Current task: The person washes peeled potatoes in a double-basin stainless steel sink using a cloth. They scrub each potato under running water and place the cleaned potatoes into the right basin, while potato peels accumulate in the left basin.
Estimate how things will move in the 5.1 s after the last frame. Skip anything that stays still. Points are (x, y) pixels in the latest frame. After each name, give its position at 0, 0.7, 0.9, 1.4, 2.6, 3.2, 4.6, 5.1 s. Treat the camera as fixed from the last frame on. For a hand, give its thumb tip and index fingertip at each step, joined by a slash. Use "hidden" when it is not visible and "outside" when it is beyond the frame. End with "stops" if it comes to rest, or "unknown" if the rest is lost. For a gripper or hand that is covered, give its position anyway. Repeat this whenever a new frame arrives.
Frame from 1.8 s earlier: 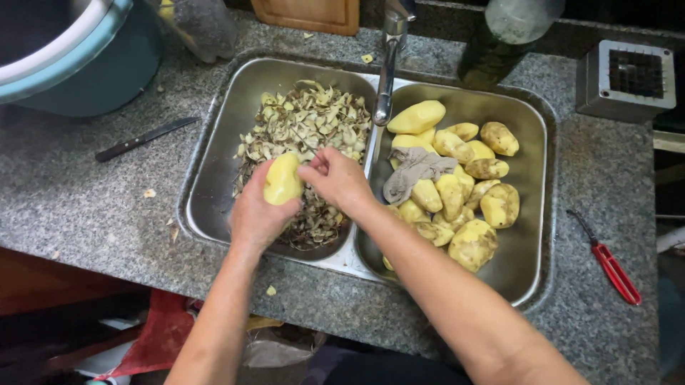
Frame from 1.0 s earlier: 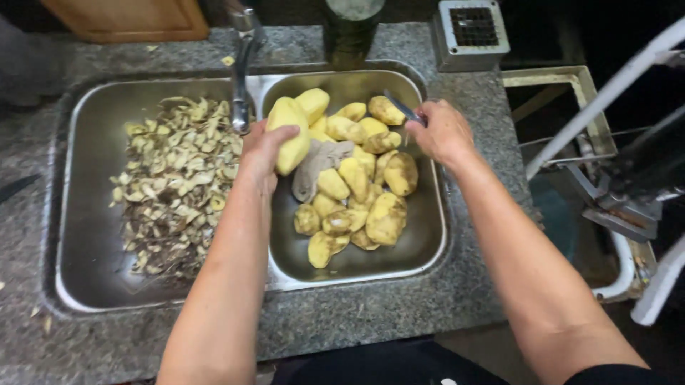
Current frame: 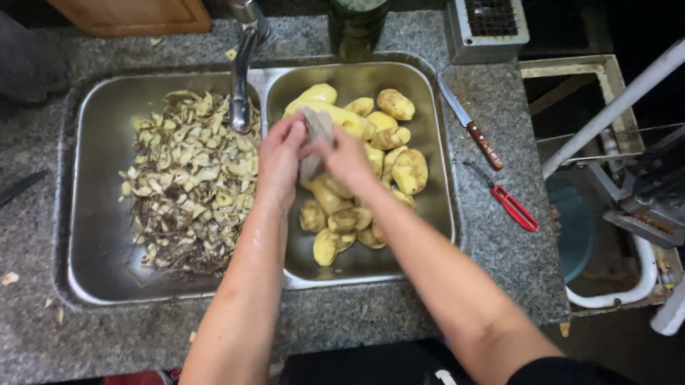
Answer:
grey-beige cloth: (315, 137) (347, 140) (294, 107) (298, 165) (273, 114) (286, 119) (420, 113) (407, 115)
oblong peeled potato: (329, 173) (313, 157) (303, 157) (274, 158) hidden (282, 157) (310, 166) (310, 166)
pear-shaped peeled potato: hidden hidden hidden hidden hidden hidden (340, 202) (317, 181)
left hand: (301, 129)/(305, 122) (305, 124)/(310, 123) (273, 122)/(297, 117) (261, 110)/(272, 112) (262, 115)/(258, 111) (270, 115)/(283, 117) (329, 213)/(342, 185) (327, 224)/(332, 199)
right hand: (310, 141)/(321, 133) (340, 131)/(339, 126) (277, 134)/(284, 134) (268, 90)/(276, 108) (258, 128)/(263, 135) (272, 112)/(282, 106) (401, 132)/(390, 91) (385, 151)/(382, 107)

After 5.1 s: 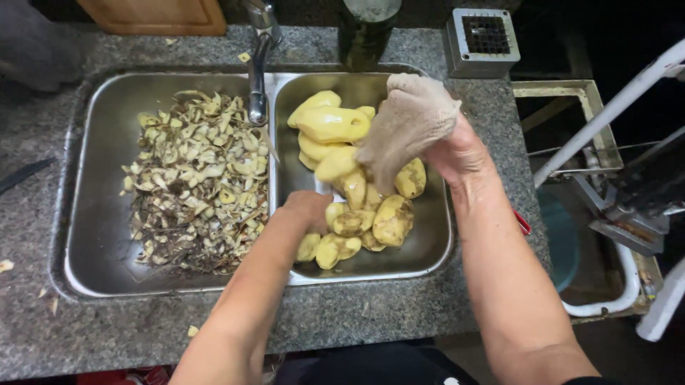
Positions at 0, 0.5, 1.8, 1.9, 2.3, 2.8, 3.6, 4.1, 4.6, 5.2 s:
grey-beige cloth: (408, 123) (309, 136) (299, 145) (292, 145) (284, 136) (295, 146) (332, 169) (420, 110) (353, 148) (291, 141)
pear-shaped peeled potato: (320, 184) (292, 154) (282, 172) (281, 180) (271, 175) (280, 118) (304, 152) (311, 162) stops
oval peeled potato: hidden hidden hidden hidden hidden hidden (311, 214) (313, 201) (316, 187) hidden
left hand: (326, 228)/(332, 204) (316, 178)/(297, 151) (280, 150)/(284, 166) (282, 146)/(269, 147) (252, 136)/(291, 158) (273, 118)/(279, 116) (280, 122)/(283, 127) (320, 212)/(310, 207) (323, 182)/(311, 170) (271, 127)/(288, 126)
right hand: (388, 154)/(385, 114) (300, 173)/(308, 131) (289, 115)/(275, 123) (277, 119)/(271, 128) (277, 117)/(280, 126) (290, 149)/(303, 122) (334, 141)/(333, 149) (398, 128)/(398, 116) (331, 185)/(324, 146) (276, 153)/(287, 132)

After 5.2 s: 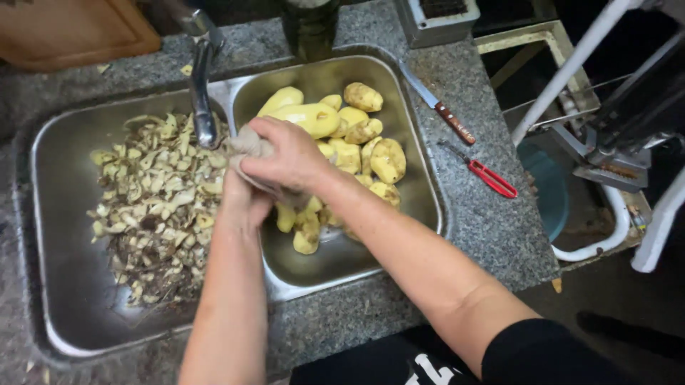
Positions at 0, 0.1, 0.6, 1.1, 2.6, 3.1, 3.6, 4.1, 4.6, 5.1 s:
grey-beige cloth: (253, 152) (254, 151) (247, 144) (249, 164) (266, 146) (276, 146) (256, 147) (314, 120) (347, 113) (253, 142)
oval peeled potato: hidden hidden hidden hidden (263, 169) (265, 174) (263, 174) (280, 177) (297, 190) hidden
chunky peeled potato: (307, 234) (307, 234) (307, 234) (307, 234) (307, 234) (307, 234) (307, 234) (307, 234) (309, 227) (253, 177)
left hand: (230, 139)/(248, 135) (240, 148)/(257, 139) (248, 158)/(267, 142) (242, 143)/(255, 137) (245, 151)/(240, 153) (236, 155)/(247, 154) (240, 148)/(267, 153) (285, 193)/(253, 167) (329, 219)/(306, 204) (240, 138)/(256, 142)
right hand: (239, 168)/(247, 143) (246, 167)/(254, 142) (253, 142)/(256, 146) (253, 134)/(251, 140) (250, 133)/(244, 135) (274, 128)/(269, 125) (253, 127)/(246, 133) (302, 75)/(299, 94) (346, 101)/(329, 85) (245, 143)/(245, 132)

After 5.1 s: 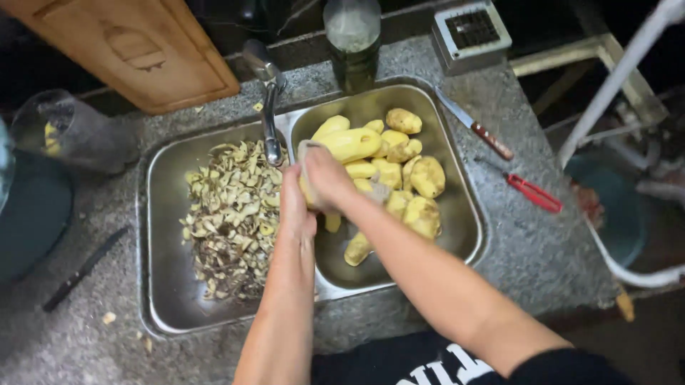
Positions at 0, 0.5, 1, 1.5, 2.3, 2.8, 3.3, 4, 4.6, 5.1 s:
grey-beige cloth: (308, 160) (298, 160) (332, 183) (330, 171) (319, 160) (335, 169) (310, 175) (328, 177) (365, 148) (395, 140)
chunky peeled potato: (307, 190) (285, 184) (309, 161) (314, 176) (297, 163) (311, 180) (295, 201) (306, 204) (345, 256) (335, 253)
tapered peeled potato: (359, 248) (359, 248) (359, 248) (359, 248) (359, 248) (359, 248) (359, 248) (359, 248) (359, 248) (370, 238)
left hand: (298, 158)/(310, 161) (283, 162)/(289, 166) (287, 136)/(301, 144) (307, 144)/(321, 153) (290, 149)/(291, 154) (298, 147)/(311, 148) (288, 152)/(309, 156) (303, 165)/(324, 169) (354, 228)/(349, 223) (386, 251)/(393, 243)
right hand: (302, 161)/(302, 153) (273, 172)/(275, 161) (316, 113)/(305, 130) (317, 120)/(314, 127) (308, 157)/(313, 151) (329, 137)/(318, 133) (292, 174)/(302, 149) (297, 184)/(313, 167) (366, 141)/(346, 136) (409, 113)/(408, 106)

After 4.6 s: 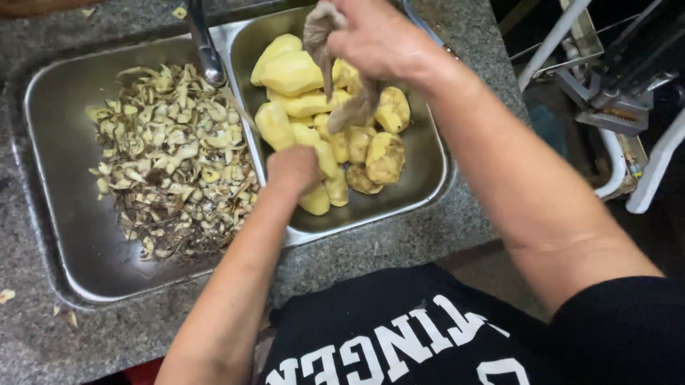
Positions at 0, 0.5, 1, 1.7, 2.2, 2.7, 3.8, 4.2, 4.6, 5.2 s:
grey-beige cloth: (337, 64) (369, 58) (375, 102) (301, 122) (259, 65) (255, 73) (312, 123) (269, 123) (347, 76) (372, 46)
chunky peeled potato: (314, 198) (301, 190) stops
tapered peeled potato: (336, 187) (334, 181) (295, 129) (275, 114) (258, 100) (267, 115) (244, 90) (237, 82) (305, 125) (327, 199)
left hand: (317, 170)/(310, 165) (350, 194)/(356, 186) (282, 100)/(287, 98) (236, 79)/(258, 75) (245, 67)/(268, 68) (253, 82)/(264, 90) (242, 98)/(253, 97) (238, 90)/(220, 95) (315, 152)/(290, 129) (335, 159)/(345, 145)
right hand: (339, 53)/(312, 47) (386, 22)/(386, 12) (366, 56)/(362, 58) (213, 82)/(223, 71) (264, 51)/(264, 69) (254, 71)/(253, 68) (229, 113)/(225, 94) (212, 151)/(243, 98) (331, 54)/(341, 41) outside

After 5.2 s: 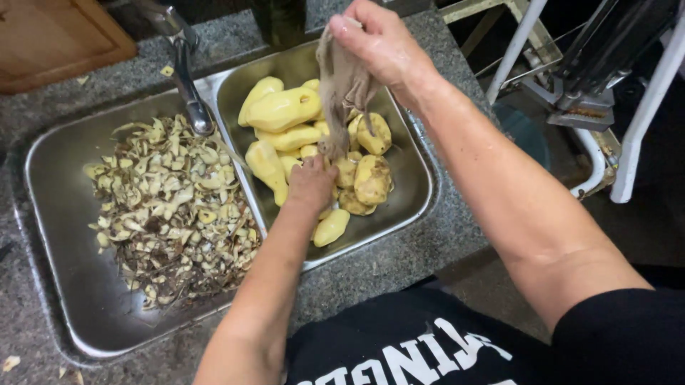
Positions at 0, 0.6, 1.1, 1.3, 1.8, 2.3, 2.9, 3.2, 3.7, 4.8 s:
grey-beige cloth: (342, 83) (352, 111) (297, 143) (294, 139) (293, 149) (281, 128) (305, 143) (288, 128) (284, 150) (285, 134)
blemished peeled potato: (346, 171) (342, 173) (305, 152) (287, 143) (233, 113) (260, 160) (246, 126) (254, 136) (229, 124) (257, 134)
left hand: (326, 186)/(333, 171) (348, 187)/(335, 179) (248, 126)/(245, 109) (230, 151)/(223, 131) (200, 158)/(207, 138) (239, 121)/(250, 120) (231, 108)/(240, 105) (229, 121)/(238, 113) (222, 116)/(234, 107) (244, 118)/(255, 116)
right hand: (332, 24)/(347, 38) (350, 85)/(338, 83) (238, 135)/(238, 109) (224, 135)/(223, 118) (229, 128)/(238, 134) (242, 95)/(251, 107) (272, 140)/(280, 133) (274, 115)/(276, 114) (217, 158)/(232, 139) (286, 141)/(279, 115)

